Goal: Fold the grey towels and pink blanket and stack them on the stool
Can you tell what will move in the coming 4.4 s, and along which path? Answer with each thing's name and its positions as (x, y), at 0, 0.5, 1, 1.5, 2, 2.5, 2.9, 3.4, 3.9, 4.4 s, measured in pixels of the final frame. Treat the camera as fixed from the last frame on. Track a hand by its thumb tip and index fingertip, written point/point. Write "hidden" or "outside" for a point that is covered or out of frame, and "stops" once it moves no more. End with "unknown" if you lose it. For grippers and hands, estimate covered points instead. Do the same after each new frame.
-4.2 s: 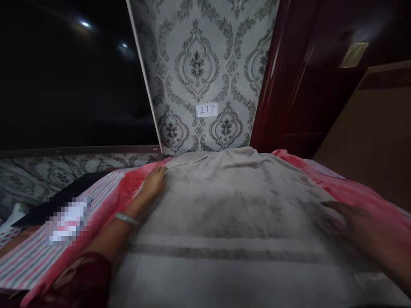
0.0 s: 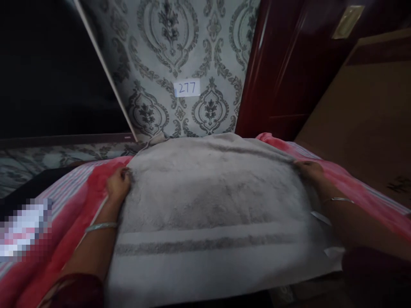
grey towel with striped border: (218, 205) (218, 206) (217, 208) (209, 206) (209, 205) (209, 205) (205, 202) (203, 201) (204, 201) (213, 210)
left hand: (127, 173)/(127, 169) (116, 170)/(120, 167) (125, 173)/(126, 174) (166, 177)/(167, 177) (162, 172)/(163, 174) (157, 167)/(160, 168) (159, 169)/(160, 169) (153, 168)/(153, 170) (152, 167)/(151, 169) (147, 170)/(149, 171)
right hand: (292, 161)/(296, 165) (315, 159)/(306, 157) (309, 170)/(303, 169) (250, 176)/(247, 173) (253, 173)/(250, 174) (257, 169)/(253, 168) (266, 174)/(256, 168) (277, 175)/(267, 169) (281, 170)/(274, 164) (288, 172)/(282, 165)

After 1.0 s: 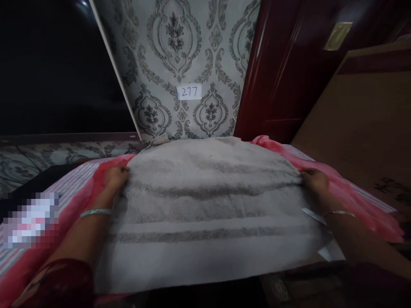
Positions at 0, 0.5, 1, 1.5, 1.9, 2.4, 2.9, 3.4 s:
grey towel with striped border: (215, 204) (207, 202) (208, 201) (208, 200) (204, 198) (202, 197) (203, 197) (212, 205)
left hand: (130, 169)/(131, 171) (168, 175)/(169, 174) (164, 170)/(165, 171) (160, 164)/(162, 165) (162, 166)/(163, 166) (157, 165)/(156, 167) (155, 164)/(154, 166) (151, 167)/(152, 168)
right hand: (302, 170)/(297, 170) (247, 175)/(244, 172) (250, 172)/(248, 173) (253, 168)/(250, 168) (262, 173)/(252, 168) (273, 175)/(263, 168) (276, 170)/(270, 164) (282, 171)/(277, 165)

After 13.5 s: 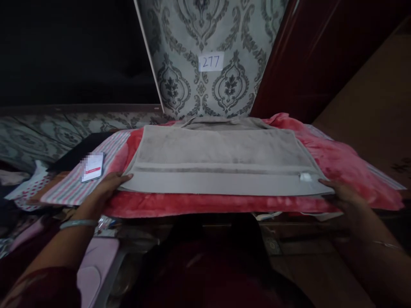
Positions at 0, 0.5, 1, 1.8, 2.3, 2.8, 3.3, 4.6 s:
grey towel with striped border: hidden (223, 162) (219, 161) (214, 166) (216, 164) (216, 158) stops

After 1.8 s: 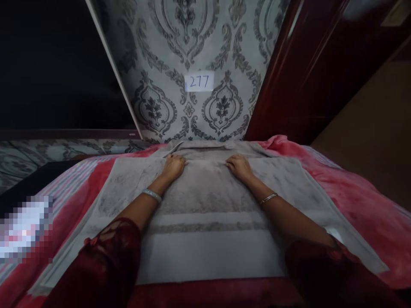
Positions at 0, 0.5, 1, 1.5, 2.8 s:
left hand: (186, 161)/(185, 164) (188, 162)/(186, 163) (194, 211)/(201, 191) (169, 251)/(183, 225) (220, 286)/(216, 248)
right hand: (226, 162)/(225, 163) (229, 161)/(227, 161) (231, 201)/(226, 183) (265, 239)/(253, 216) (236, 250)/(226, 227)

